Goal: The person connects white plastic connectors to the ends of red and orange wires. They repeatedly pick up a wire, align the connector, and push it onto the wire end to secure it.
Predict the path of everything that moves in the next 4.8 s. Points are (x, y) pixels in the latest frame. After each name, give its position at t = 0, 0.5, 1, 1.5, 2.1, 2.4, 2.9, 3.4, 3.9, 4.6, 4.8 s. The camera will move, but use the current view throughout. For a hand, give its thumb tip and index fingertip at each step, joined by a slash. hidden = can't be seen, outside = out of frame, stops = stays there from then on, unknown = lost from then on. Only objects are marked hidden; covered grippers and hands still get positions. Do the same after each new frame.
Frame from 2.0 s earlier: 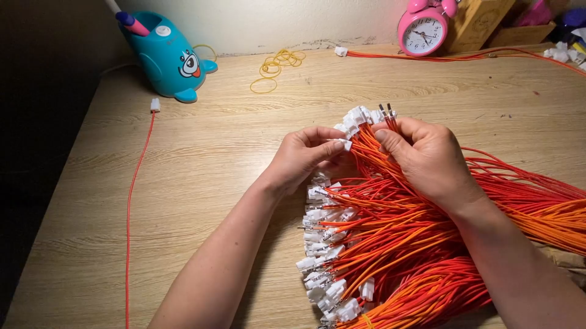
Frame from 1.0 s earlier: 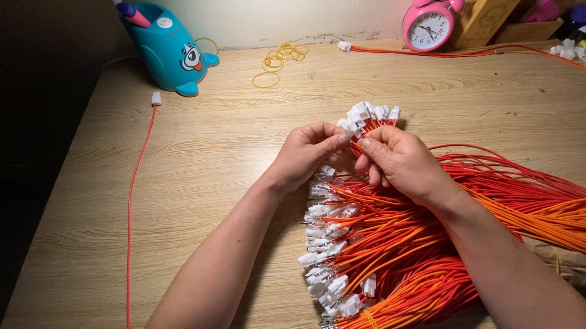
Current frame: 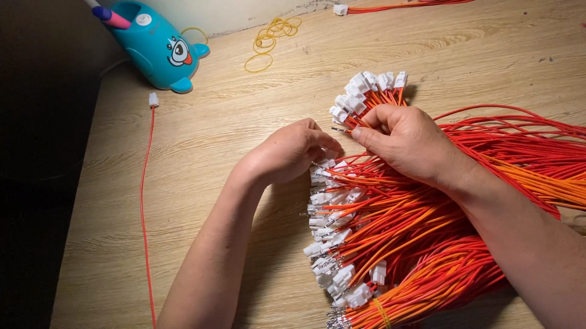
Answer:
white plastic connector: hidden hidden hidden hidden hidden hidden hidden hidden hidden (325, 134) (333, 123)
red and orange wire pair: (347, 131) (347, 132) (357, 131) (362, 136) (358, 134) (358, 130) (362, 131) (355, 132) hidden hidden hidden
left hand: (339, 155)/(346, 152) (325, 168)/(335, 155) (339, 133)/(346, 126) (337, 134)/(343, 126) (338, 131)/(341, 119) (338, 128)/(341, 117) (347, 130)/(348, 120) (344, 126)/(342, 118) (342, 157)/(334, 148) (344, 139)/(344, 135) (342, 132)/(343, 114)
right hand: (358, 134)/(360, 137) (360, 135)/(362, 140) (365, 134)/(374, 142) (371, 139)/(381, 147) (369, 134)/(374, 144) (367, 126)/(370, 133) (370, 130)/(371, 136) (357, 138)/(353, 138) (365, 130)/(365, 141) (373, 121)/(367, 134) (370, 122)/(369, 133)

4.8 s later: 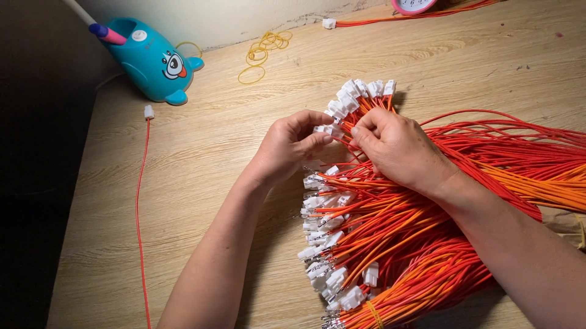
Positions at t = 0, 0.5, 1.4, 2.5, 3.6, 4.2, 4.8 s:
white plastic connector: (323, 131) (330, 130) (328, 135) (331, 133) stops
red and orange wire pair: (345, 143) (345, 137) (346, 141) (346, 138) (347, 134) (351, 131) (348, 135)
left hand: (332, 139)/(333, 122) (325, 128)/(329, 121) (322, 135)/(329, 126) (327, 134)/(330, 122) (329, 134)/(334, 129) (334, 131)/(338, 120) (334, 137)/(338, 126)
right hand: (357, 129)/(358, 139) (355, 140)/(357, 146) (356, 147)/(358, 153) (355, 134)/(356, 137) (356, 134)/(360, 136) (357, 133)/(361, 134) (356, 137)/(358, 141)

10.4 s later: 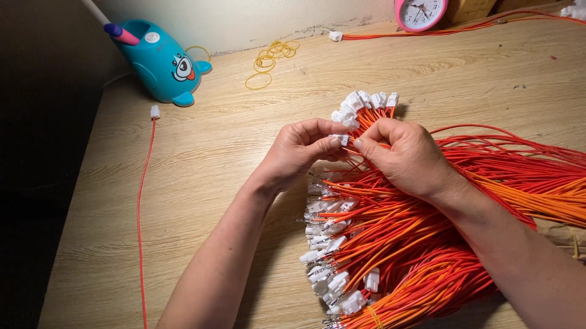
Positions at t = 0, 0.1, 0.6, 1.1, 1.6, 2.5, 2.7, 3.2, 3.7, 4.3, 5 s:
white plastic connector: (342, 140) (343, 140) (342, 136) (333, 131) hidden hidden hidden hidden hidden hidden hidden
red and orange wire pair: hidden hidden hidden hidden hidden hidden (331, 189) (343, 155) stops
left hand: (342, 142)/(348, 130) (342, 144)/(348, 129) (341, 139)/(343, 126) (328, 126)/(326, 120) (327, 132)/(331, 129) (324, 142)/(324, 136) (323, 141)/(324, 136) (324, 147)/(325, 140) (329, 150)/(329, 140) (332, 153)/(334, 148) (323, 146)/(327, 137)
right hand: (359, 141)/(359, 147) (361, 139)/(360, 143) (362, 135)/(360, 136) (344, 166)/(340, 164) (343, 160)/(344, 164) (329, 171)/(328, 165) (331, 197)/(330, 190) (345, 158)/(348, 168) (354, 153)/(355, 161) (348, 156)/(351, 152) (353, 150)/(358, 164)

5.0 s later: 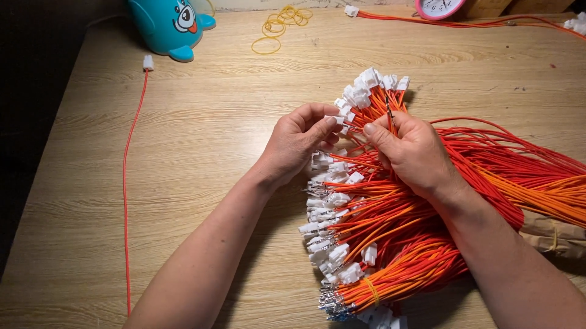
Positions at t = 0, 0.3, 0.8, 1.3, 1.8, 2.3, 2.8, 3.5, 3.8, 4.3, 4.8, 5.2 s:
white plastic connector: (336, 121) (338, 120) (339, 124) (347, 129) (348, 128) (345, 122) (340, 126) hidden hidden hidden hidden hidden
left hand: (334, 118)/(338, 110) (334, 115)/(337, 112) (333, 114)/(337, 115) (341, 121)/(343, 120) (347, 117)/(346, 117) (344, 114)/(343, 114) (337, 150)/(338, 147) (348, 124)/(350, 121) (337, 144)/(338, 134) (348, 161)/(341, 161) (350, 135)/(348, 131) (339, 122)/(343, 120)
right hand: (366, 125)/(368, 140) (368, 120)/(368, 135) (367, 123)/(370, 139) (368, 123)/(371, 136) (359, 128)/(360, 128) (346, 142)/(341, 146) (360, 125)/(362, 135) (352, 136)/(349, 133) (360, 134)/(357, 131) (361, 129)/(355, 130) (363, 125)/(362, 134) (369, 133)/(369, 141)

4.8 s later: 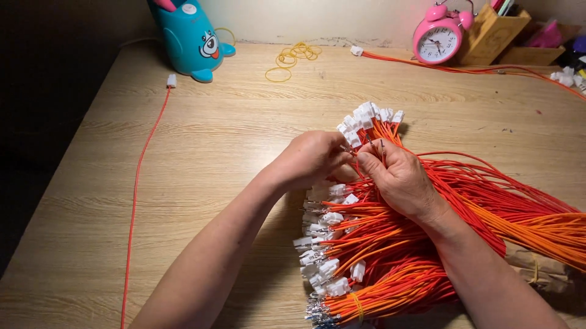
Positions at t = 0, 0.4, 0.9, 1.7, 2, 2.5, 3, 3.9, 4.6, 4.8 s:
white plastic connector: hidden (342, 151) (346, 156) (346, 155) (348, 156) (354, 159) (344, 145) hidden hidden hidden
left hand: (349, 160)/(347, 156) (340, 148)/(343, 147) (344, 151)/(348, 150) (343, 157)/(354, 148) (345, 157)/(356, 150) (352, 158)/(360, 153) (340, 148)/(347, 141) (347, 150)/(346, 149) (333, 164)/(335, 159) (332, 177)/(334, 171)
right hand: (361, 152)/(360, 160) (366, 159)/(366, 167) (367, 158)/(367, 168) (366, 165)/(366, 165) (368, 161)/(367, 165) (368, 162)/(367, 165) (353, 166)/(347, 158) (356, 163)/(355, 167) (355, 160)/(356, 163) (357, 157)/(356, 161)

